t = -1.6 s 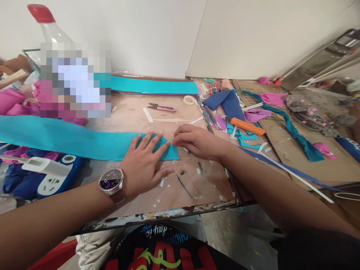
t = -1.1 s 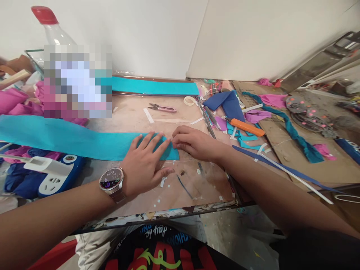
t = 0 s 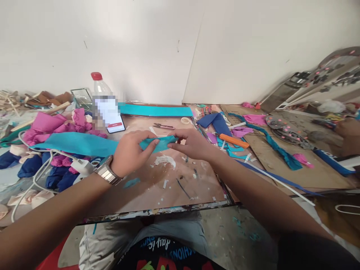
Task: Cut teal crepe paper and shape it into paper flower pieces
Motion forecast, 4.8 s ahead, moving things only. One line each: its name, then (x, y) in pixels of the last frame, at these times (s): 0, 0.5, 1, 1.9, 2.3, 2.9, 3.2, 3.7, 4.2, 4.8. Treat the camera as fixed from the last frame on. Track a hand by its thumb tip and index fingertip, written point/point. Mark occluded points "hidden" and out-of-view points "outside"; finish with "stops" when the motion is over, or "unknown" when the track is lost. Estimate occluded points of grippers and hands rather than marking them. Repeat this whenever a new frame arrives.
left hand: (159, 139)/(157, 140) (156, 149)/(155, 154) (158, 150)/(157, 154) (158, 150)/(158, 154) stops
right hand: (168, 146)/(166, 143) (161, 153)/(159, 147) (162, 154)/(159, 151) (162, 153)/(159, 153) (162, 151)/(159, 151) (162, 150)/(161, 151) (161, 151)/(161, 152) stops

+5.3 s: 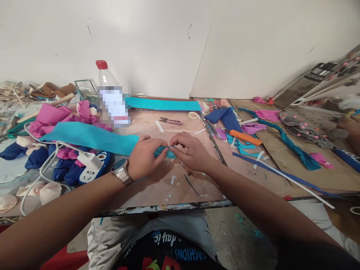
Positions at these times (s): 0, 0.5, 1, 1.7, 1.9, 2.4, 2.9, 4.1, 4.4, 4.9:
left hand: (168, 148)/(168, 148) (168, 148)/(169, 149) (167, 145)/(166, 152) (160, 150)/(168, 152) (165, 148)/(167, 152) (169, 147)/(168, 151) (169, 146)/(170, 148) (169, 149)/(168, 149) (167, 148)/(167, 149) (163, 151)/(163, 153)
right hand: (171, 147)/(171, 149) (172, 147)/(173, 147) (171, 146)/(171, 146) (173, 149)/(168, 149) (173, 149)/(168, 149) (172, 149)/(169, 147) (172, 147)/(170, 147) (173, 148)/(171, 150) (170, 147)/(169, 151) (140, 128)/(135, 128)

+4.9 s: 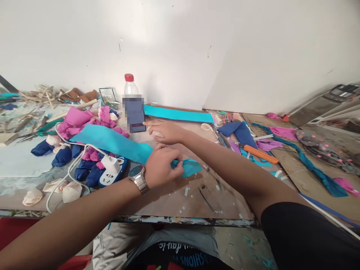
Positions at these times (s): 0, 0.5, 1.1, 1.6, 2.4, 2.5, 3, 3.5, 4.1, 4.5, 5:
long teal crepe paper strip: (127, 148) (126, 148) (129, 148) (130, 148) (132, 149) (131, 149) (130, 149) (131, 148) (131, 148) (132, 149) (134, 151)
right hand: (156, 136)/(151, 136) (163, 126)/(160, 131) (185, 157)/(183, 157) (187, 160)/(185, 160) (187, 160)/(185, 161) (187, 160)/(186, 161) (186, 160)/(185, 161) (188, 158)/(188, 159) (188, 158)/(190, 160) (187, 160)/(185, 159) (187, 159)/(185, 159)

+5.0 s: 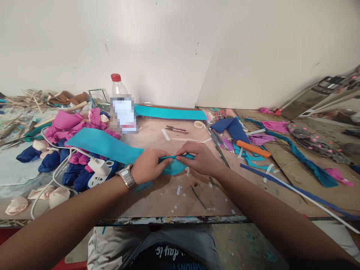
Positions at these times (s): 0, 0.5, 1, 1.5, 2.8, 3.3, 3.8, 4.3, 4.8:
left hand: (173, 158)/(170, 165) (173, 158)/(169, 166) (172, 156)/(167, 166) (173, 156)/(170, 163) (173, 156)/(167, 165) (172, 159)/(171, 164) (163, 158)/(170, 163) (168, 160)/(173, 157) (170, 160)/(172, 163)

